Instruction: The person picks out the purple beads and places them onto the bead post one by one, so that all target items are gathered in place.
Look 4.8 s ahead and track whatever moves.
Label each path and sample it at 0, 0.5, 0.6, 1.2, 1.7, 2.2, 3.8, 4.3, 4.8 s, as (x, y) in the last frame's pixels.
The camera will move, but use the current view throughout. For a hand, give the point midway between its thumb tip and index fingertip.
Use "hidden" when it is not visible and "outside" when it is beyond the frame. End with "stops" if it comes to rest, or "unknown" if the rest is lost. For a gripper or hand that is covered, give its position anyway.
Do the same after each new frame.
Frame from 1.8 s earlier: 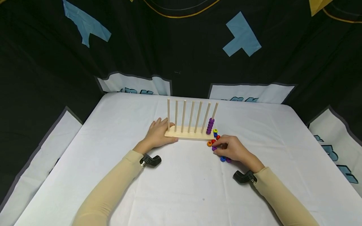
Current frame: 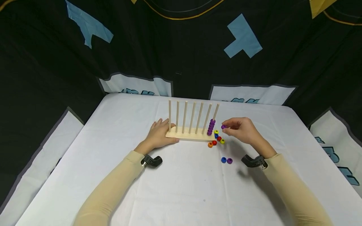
purple bead: (223, 127) (226, 104) (224, 102) (219, 101) (218, 105) (215, 118) stops
right hand: (218, 128) (220, 106) (219, 104) (214, 102) (213, 106) (213, 108) (230, 145) (228, 155) (224, 161)

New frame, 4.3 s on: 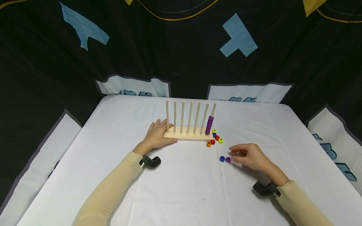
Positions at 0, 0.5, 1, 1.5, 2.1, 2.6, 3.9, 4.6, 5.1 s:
purple bead: (228, 159) (228, 159) (228, 159) (228, 157) (230, 151) (230, 143) (230, 114) (221, 100) (217, 100)
right hand: (226, 154) (222, 160) (222, 159) (222, 157) (224, 152) (223, 144) (223, 115) (215, 101) (211, 101)

